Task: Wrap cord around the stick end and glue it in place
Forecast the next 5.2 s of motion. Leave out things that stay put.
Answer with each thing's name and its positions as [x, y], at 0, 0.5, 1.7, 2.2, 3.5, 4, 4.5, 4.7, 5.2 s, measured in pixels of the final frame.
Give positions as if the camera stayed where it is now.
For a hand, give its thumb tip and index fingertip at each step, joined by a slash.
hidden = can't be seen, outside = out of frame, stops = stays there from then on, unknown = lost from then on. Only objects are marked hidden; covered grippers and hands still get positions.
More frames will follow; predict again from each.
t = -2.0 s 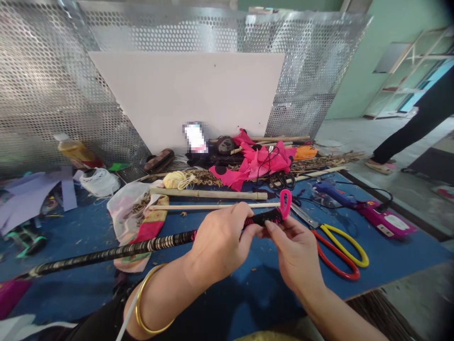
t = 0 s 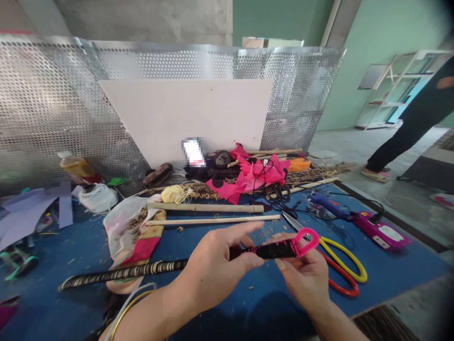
long cord-wrapped stick with pink loop: [186, 264] [185, 262] [123, 237] [133, 245] [155, 247] [151, 257] [145, 265] [138, 273] [131, 276]
left hand: [259, 259]/[269, 229] [256, 257]/[256, 209] [198, 196]/[190, 169] [220, 215]/[218, 187] [230, 226]/[228, 198] [227, 222]/[225, 198] [230, 226]/[227, 202] [233, 229]/[233, 206] [234, 227]/[237, 209]
right hand: [272, 256]/[276, 245] [269, 251]/[267, 239] [223, 186]/[225, 190] [279, 186]/[285, 189] [251, 220]/[240, 223] [248, 226]/[237, 223] [245, 229]/[233, 222] [249, 229]/[235, 223] [248, 233]/[237, 232]

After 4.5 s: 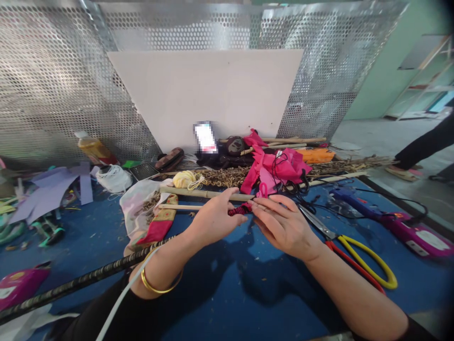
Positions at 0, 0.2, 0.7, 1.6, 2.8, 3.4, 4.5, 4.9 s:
long cord-wrapped stick with pink loop: [157, 247] [152, 254] [145, 256] [144, 253] [153, 235] [131, 251] [123, 253] [120, 264]
left hand: [244, 215]/[240, 190] [246, 219]/[246, 195] [249, 217]/[251, 198] [244, 208]/[239, 188] [237, 223]/[244, 190] [230, 207]/[235, 170] [230, 206]/[233, 168] [236, 221]/[258, 182]
right hand: [260, 220]/[248, 211] [264, 220]/[251, 213] [263, 225]/[252, 222] [266, 219]/[256, 217] [283, 174]/[285, 172] [271, 204]/[266, 193] [266, 232]/[264, 238] [263, 182]/[260, 180]

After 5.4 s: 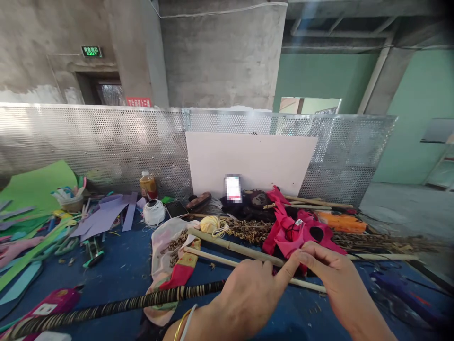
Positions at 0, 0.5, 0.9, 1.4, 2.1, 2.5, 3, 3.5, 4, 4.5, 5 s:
long cord-wrapped stick with pink loop: [167, 296] [170, 295] [174, 300] [175, 288] [185, 241] [205, 202] [197, 217] [196, 220] [188, 216] [199, 217] [196, 207]
left hand: [268, 286]/[296, 254] [261, 281]/[297, 250] [261, 281]/[299, 251] [260, 265]/[264, 245] [270, 264]/[281, 259] [281, 253]/[276, 244] [274, 249]/[269, 243] [278, 255]/[271, 249] [263, 235]/[258, 231] [277, 252]/[272, 247] [282, 259]/[278, 256]
right hand: [293, 251]/[298, 264] [297, 250]/[303, 265] [297, 253]/[302, 258] [314, 250]/[311, 259] [290, 266]/[281, 254] [297, 260]/[293, 250] [321, 266]/[319, 258] [302, 266]/[303, 272] [288, 296]/[290, 301] [298, 260]/[298, 260] [291, 260]/[297, 274]

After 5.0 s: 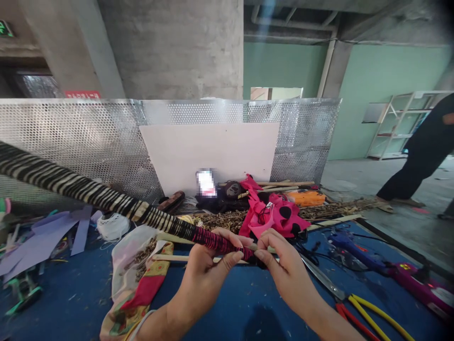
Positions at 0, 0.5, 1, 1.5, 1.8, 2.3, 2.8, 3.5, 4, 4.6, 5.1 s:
long cord-wrapped stick with pink loop: [145, 214] [131, 213] [142, 223] [141, 222] [125, 231] [143, 222] [143, 229] [142, 214] [147, 217] [127, 215] [132, 217]
left hand: [244, 251]/[240, 248] [233, 237]/[229, 235] [237, 243]/[233, 240] [239, 245]/[234, 241] [229, 234]/[223, 232] [242, 245]/[236, 242] [238, 248]/[234, 243] [235, 241]/[230, 238] [237, 242]/[233, 240] [212, 219]/[207, 219] [229, 231]/[222, 229]
right hand: [257, 248]/[264, 260] [259, 261]/[258, 250] [262, 254]/[259, 262] [263, 254]/[262, 262] [253, 291]/[253, 303] [255, 253]/[253, 245] [257, 254]/[261, 261] [260, 248]/[259, 242] [258, 250]/[259, 260] [251, 305]/[261, 305] [264, 251]/[260, 248]

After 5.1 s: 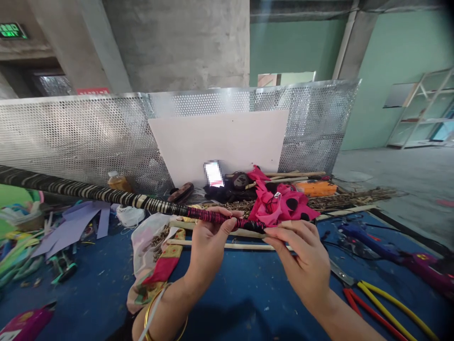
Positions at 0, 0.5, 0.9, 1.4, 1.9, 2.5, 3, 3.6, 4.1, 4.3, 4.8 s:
long cord-wrapped stick with pink loop: [145, 203] [148, 204] [148, 205] [153, 202] [159, 198] [154, 195] [155, 196] [172, 186] [168, 188] [167, 192] [180, 178]
left hand: [236, 216]/[229, 215] [243, 224]/[235, 222] [234, 216]/[226, 216] [244, 223]/[237, 223] [247, 224]/[240, 224] [239, 217]/[233, 219] [240, 216]/[234, 218] [258, 235]/[249, 233] [249, 225]/[242, 228] [246, 220]/[239, 223] [248, 224]/[244, 218]
right hand: [270, 236]/[267, 233] [265, 232]/[267, 237] [265, 260]/[267, 267] [263, 237]/[261, 225] [267, 239]/[266, 246] [274, 234]/[285, 243] [276, 232]/[280, 242] [263, 231]/[259, 231] [291, 224]/[294, 246] [279, 226]/[281, 225] [265, 233]/[258, 236]

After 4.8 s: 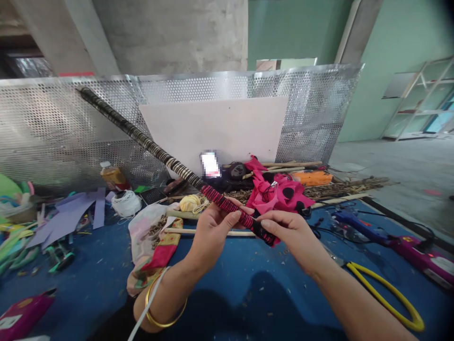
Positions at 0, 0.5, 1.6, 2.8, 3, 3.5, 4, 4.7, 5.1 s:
long cord-wrapped stick with pink loop: [174, 166] [165, 174] [156, 180] [154, 183] [157, 181] [148, 190] [151, 196] [158, 192] [158, 189]
left hand: [244, 211]/[240, 206] [242, 208]/[236, 205] [244, 212]/[240, 211] [243, 211]/[239, 211] [244, 213]/[242, 211] [235, 206]/[231, 203] [240, 210]/[233, 208] [243, 211]/[236, 210] [240, 208]/[235, 210]
right hand: [260, 220]/[254, 222] [253, 231]/[253, 221] [258, 228]/[254, 220] [261, 224]/[260, 224] [262, 222]/[262, 229] [263, 226]/[265, 214] [263, 228]/[264, 234] [268, 225]/[267, 231] [256, 227]/[253, 217]

